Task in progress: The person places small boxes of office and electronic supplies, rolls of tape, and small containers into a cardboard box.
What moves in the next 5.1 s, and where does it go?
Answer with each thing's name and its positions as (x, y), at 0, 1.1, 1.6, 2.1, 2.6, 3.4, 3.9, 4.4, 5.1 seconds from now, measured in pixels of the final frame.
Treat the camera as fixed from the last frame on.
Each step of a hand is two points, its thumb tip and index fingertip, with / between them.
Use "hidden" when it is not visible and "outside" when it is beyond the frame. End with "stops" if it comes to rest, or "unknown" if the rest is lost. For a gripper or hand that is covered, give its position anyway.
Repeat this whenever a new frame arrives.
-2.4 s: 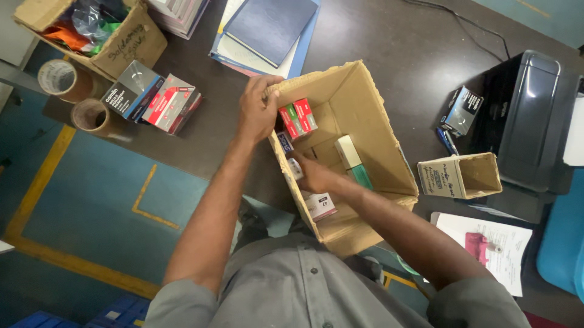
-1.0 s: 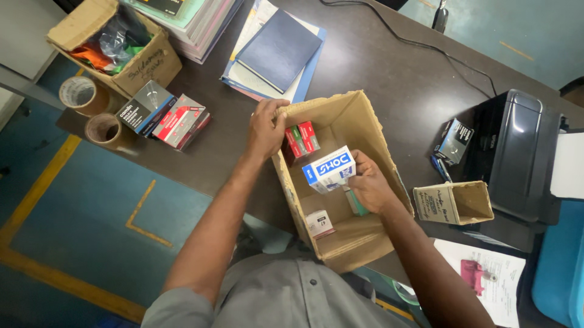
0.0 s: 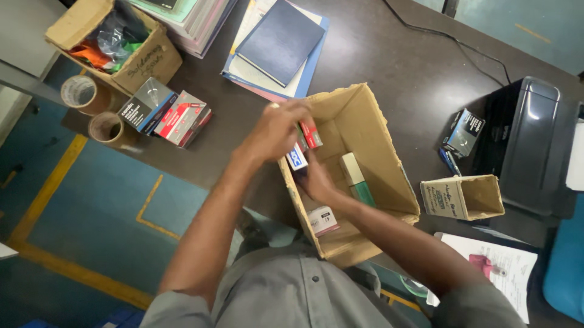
blue and white DOMS box: (296, 157) (287, 140) (288, 133) hidden hidden hidden (157, 141) hidden hidden
red and silver permanent marker box: (182, 118) (182, 118) (182, 118) (182, 118) (182, 118) (183, 116) (240, 80) (315, 101) (338, 116)
large open cardboard box: (347, 171) (344, 166) (342, 167) (327, 179) stops
left hand: (293, 128)/(307, 123) (279, 124)/(275, 99) (283, 117)/(278, 91) (223, 127)/(217, 113) (170, 164)/(160, 153) (157, 140)/(157, 131) (216, 127)/(190, 94) (279, 129)/(281, 94) (324, 117)/(326, 89)
right hand: (299, 176)/(305, 150) (296, 157)/(295, 148) (306, 152)/(313, 141) (263, 121)/(262, 110) (186, 120)/(194, 99) (183, 112)/(195, 96) (247, 57)/(254, 30) (340, 75)/(338, 66) (366, 121)/(346, 122)

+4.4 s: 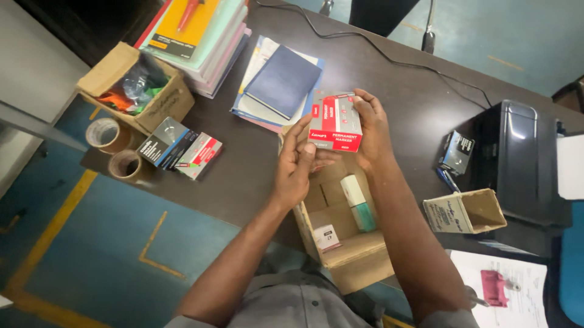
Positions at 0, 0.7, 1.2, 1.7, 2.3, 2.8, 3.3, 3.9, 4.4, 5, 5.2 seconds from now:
red and silver permanent marker box: (336, 122) (355, 135) (362, 145) (351, 146) (330, 145) (325, 150) stops
red and white box of green markers: (199, 155) (199, 155) (199, 155) (199, 155) (199, 155) (199, 155) (199, 155) (203, 164) (206, 135) (318, 126) (339, 136)
large open cardboard box: (347, 208) (347, 208) (347, 208) (347, 208) (351, 188) (343, 204) stops
left hand: (311, 144)/(309, 116) (347, 134)/(346, 111) (366, 156)/(352, 141) (332, 140)/(328, 129) (297, 141)/(300, 127) (278, 147)/(260, 129) (200, 185)/(180, 176) (192, 189)/(172, 174) (184, 156)/(162, 136) (296, 132)/(281, 91) (328, 152)/(310, 104)
right hand: (359, 98)/(355, 91) (383, 138)/(362, 140) (399, 143)/(377, 142) (359, 139)/(350, 142) (332, 146)/(328, 142) (358, 117)/(351, 128) (213, 142)/(212, 137) (212, 162)/(220, 149) (227, 143)/(233, 130) (349, 143)/(346, 134) (371, 151)/(366, 143)

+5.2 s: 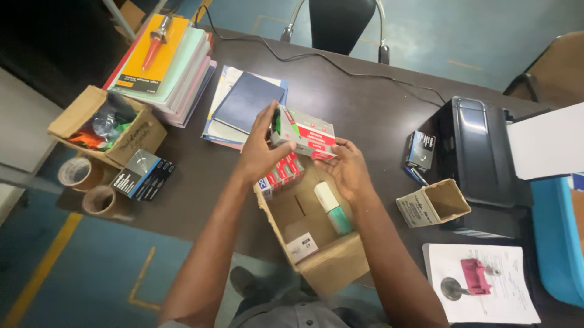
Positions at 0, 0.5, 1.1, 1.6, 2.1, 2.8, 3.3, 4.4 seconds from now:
red and white box of green markers: (304, 133) (336, 150) (339, 146) (324, 141) (313, 145) (297, 151) stops
black Camlin marker box: (138, 172) (138, 172) (138, 172) (138, 172) (138, 172) (138, 172) (138, 172) (142, 144)
large open cardboard box: (315, 214) (315, 214) (315, 214) (315, 191) (317, 188) (319, 188) (305, 208) (305, 208)
left hand: (291, 146)/(271, 103) (346, 175)/(338, 122) (345, 170)/(329, 124) (269, 132)/(267, 116) (262, 137)/(264, 120) (239, 131)/(240, 122) (180, 178)/(176, 168) (144, 169)/(112, 151)
right hand: (335, 146)/(331, 139) (344, 153)/(331, 155) (345, 147)/(333, 142) (330, 139)/(323, 138) (315, 151)/(315, 147) (328, 110)/(322, 110) (169, 137)/(172, 140) (173, 134)/(173, 134)

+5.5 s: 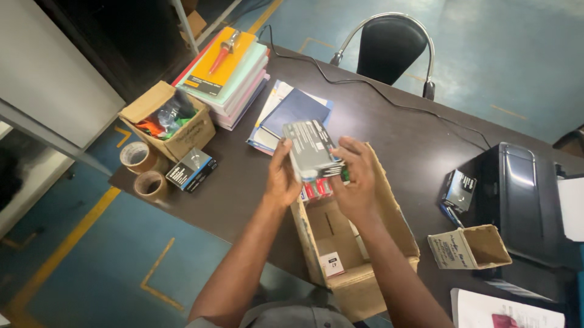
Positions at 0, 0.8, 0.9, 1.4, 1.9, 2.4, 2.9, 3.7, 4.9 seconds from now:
black Camlin marker box: (312, 149) (336, 156) (339, 162) (338, 157) (350, 176) (353, 190) (383, 195) (359, 183) hidden
left hand: (287, 143)/(299, 132) (304, 156)/(299, 136) (299, 154)/(306, 134) (314, 162)/(306, 133) (365, 204)/(340, 140) (364, 211)/(345, 155) (341, 190)/(340, 159) (337, 209)/(350, 186) (277, 144)/(283, 130)
right hand: (331, 169)/(339, 148) (353, 177)/(363, 154) (357, 176)/(367, 162) (355, 174)/(375, 151) (368, 171)/(356, 155) (357, 192)/(354, 184) (378, 203)/(394, 193) (354, 196)/(367, 184) (353, 159)/(343, 144)

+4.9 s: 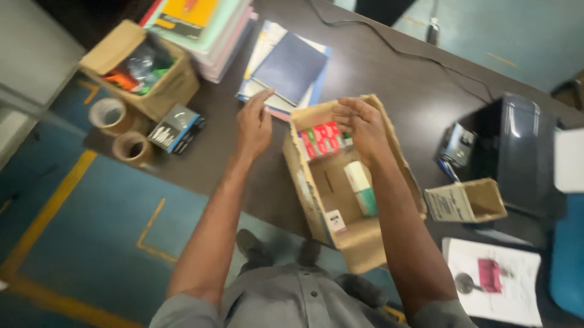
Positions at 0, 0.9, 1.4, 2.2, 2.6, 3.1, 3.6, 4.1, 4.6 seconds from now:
black Camlin marker box: (175, 128) (161, 131) (173, 108) (378, 131) (355, 170) (333, 182) (326, 187) (324, 187) (322, 192)
large open cardboard box: (354, 182) (354, 182) (354, 182) (354, 182) (360, 178) (360, 172) stops
left hand: (266, 108)/(272, 90) (175, 158)/(151, 152) (183, 137)/(163, 127) (342, 153)/(355, 155) (319, 152)/(301, 120) (312, 153)/(304, 120) stops
right hand: (351, 119)/(340, 102) (195, 130)/(191, 112) (183, 92)/(187, 79) (370, 144)/(410, 102) (346, 185)/(364, 140) (320, 196)/(345, 159) (333, 192)/(339, 174) (325, 190)/(335, 173) (328, 193)/(334, 179)

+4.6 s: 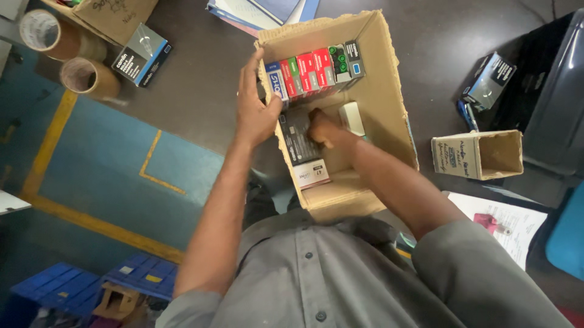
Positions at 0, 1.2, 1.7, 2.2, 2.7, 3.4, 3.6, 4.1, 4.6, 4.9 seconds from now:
black Camlin marker box: (300, 136) (308, 141) (311, 151) (306, 145) stops
black Camlin marker box: (141, 55) (141, 55) (141, 55) (141, 55) (141, 55) (141, 55) (141, 55) (159, 67) (157, 40) (199, 13)
large open cardboard box: (336, 116) (343, 124) (343, 124) (345, 124) (346, 125) (336, 134) stops
left hand: (274, 95)/(259, 49) (286, 100)/(258, 52) (288, 105)/(262, 61) (289, 105)/(267, 61) (289, 103)/(266, 60) (215, 82)/(193, 52) (153, 87)/(133, 71) (144, 97)/(126, 94) (136, 81)/(92, 63) (184, 64)/(123, 7)
right hand: (307, 137)/(316, 119) (312, 126)/(316, 132) (304, 141)/(312, 137) (303, 134)/(309, 128) (317, 127)/(320, 123) (215, 72)/(203, 44) (149, 58)/(139, 40) (157, 74)/(160, 41) (127, 26)/(133, 5) (140, 4)/outside

